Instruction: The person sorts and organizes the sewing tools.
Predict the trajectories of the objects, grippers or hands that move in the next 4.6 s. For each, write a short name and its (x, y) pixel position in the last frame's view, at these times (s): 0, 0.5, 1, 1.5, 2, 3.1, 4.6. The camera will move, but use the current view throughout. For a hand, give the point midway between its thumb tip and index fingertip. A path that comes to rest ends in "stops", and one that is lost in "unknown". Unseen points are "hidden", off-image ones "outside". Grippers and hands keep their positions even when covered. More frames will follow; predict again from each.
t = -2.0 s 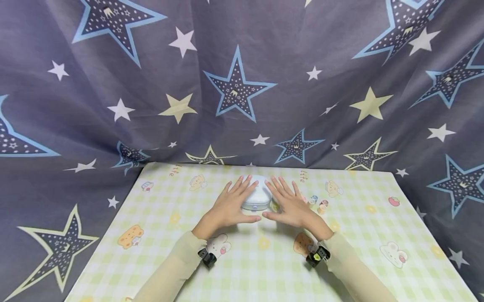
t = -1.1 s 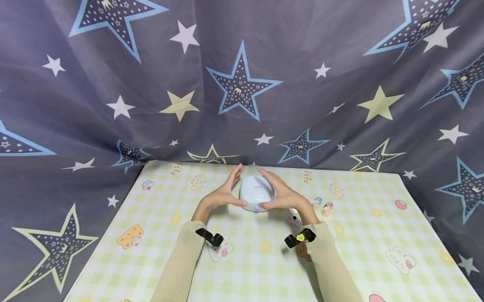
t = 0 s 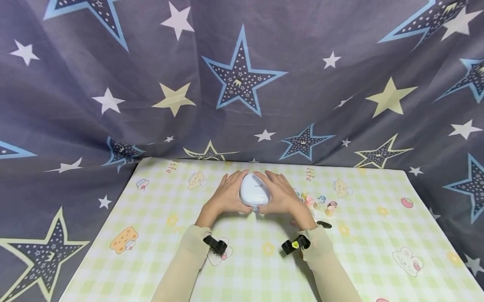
right hand: (251, 190) (251, 190) (250, 191) (251, 190) (252, 190) (252, 191) (258, 180)

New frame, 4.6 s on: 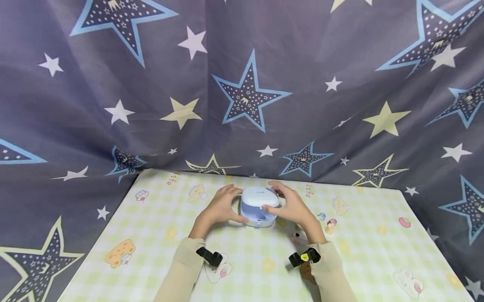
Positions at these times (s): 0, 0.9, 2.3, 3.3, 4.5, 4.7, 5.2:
right hand: (260, 193) (264, 172) (269, 167) (272, 162) (251, 199) stops

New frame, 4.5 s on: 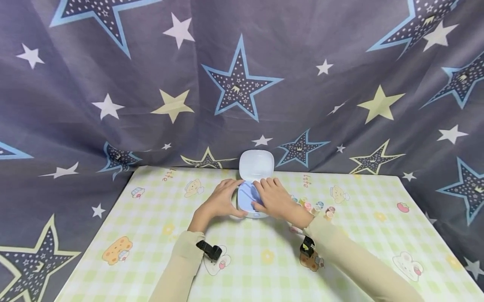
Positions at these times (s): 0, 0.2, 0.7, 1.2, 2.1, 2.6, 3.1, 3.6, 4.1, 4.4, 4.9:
blue ridged insert tray: (250, 196) (250, 196) (249, 196) (248, 197) (249, 197) (249, 197) (249, 196) (254, 192) (274, 179) (289, 172) (310, 171)
right hand: (248, 192) (248, 193) (246, 192) (246, 192) (246, 192) (248, 194) (248, 192) (254, 186) (271, 173) (286, 167) (308, 167)

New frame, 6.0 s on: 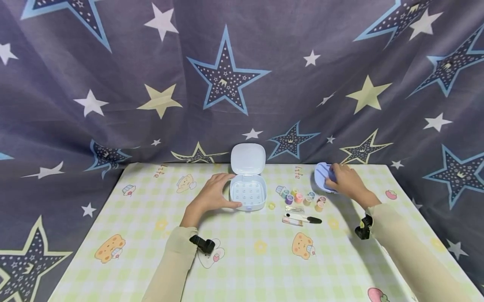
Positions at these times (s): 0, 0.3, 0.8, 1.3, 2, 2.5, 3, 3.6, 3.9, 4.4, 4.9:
blue ridged insert tray: (325, 177) (326, 182) (325, 187) (326, 187) (326, 186) (328, 187) (320, 185) stops
right hand: (323, 173) (323, 178) (323, 183) (322, 183) (322, 183) (323, 184) (314, 174) (306, 184) (311, 193) (316, 196) (316, 196)

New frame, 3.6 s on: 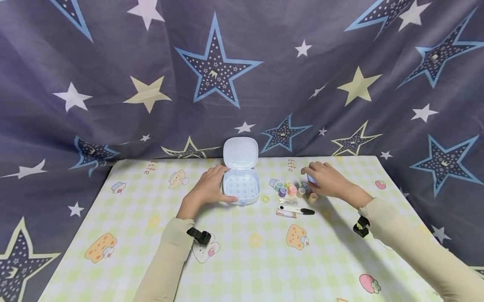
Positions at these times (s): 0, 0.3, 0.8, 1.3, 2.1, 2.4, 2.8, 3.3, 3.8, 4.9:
red-orange thread spool: (315, 192) (315, 192) (315, 192) (315, 191) (316, 189) (315, 182) (291, 171) (260, 173) (243, 178) (232, 183)
right hand: (299, 178) (304, 186) (309, 188) (309, 189) (311, 188) (310, 181) (287, 170) (257, 172) (239, 176) (227, 181)

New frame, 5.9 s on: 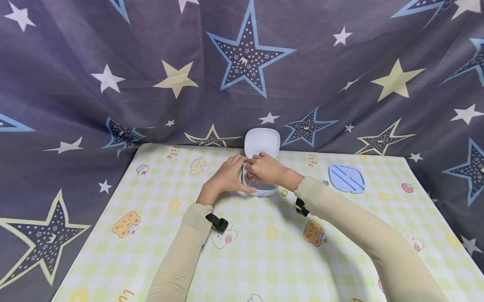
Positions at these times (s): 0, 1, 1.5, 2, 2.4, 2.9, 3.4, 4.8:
right hand: (245, 173) (245, 173) (250, 164) (282, 159) (308, 168) (322, 181) (326, 189) (325, 183)

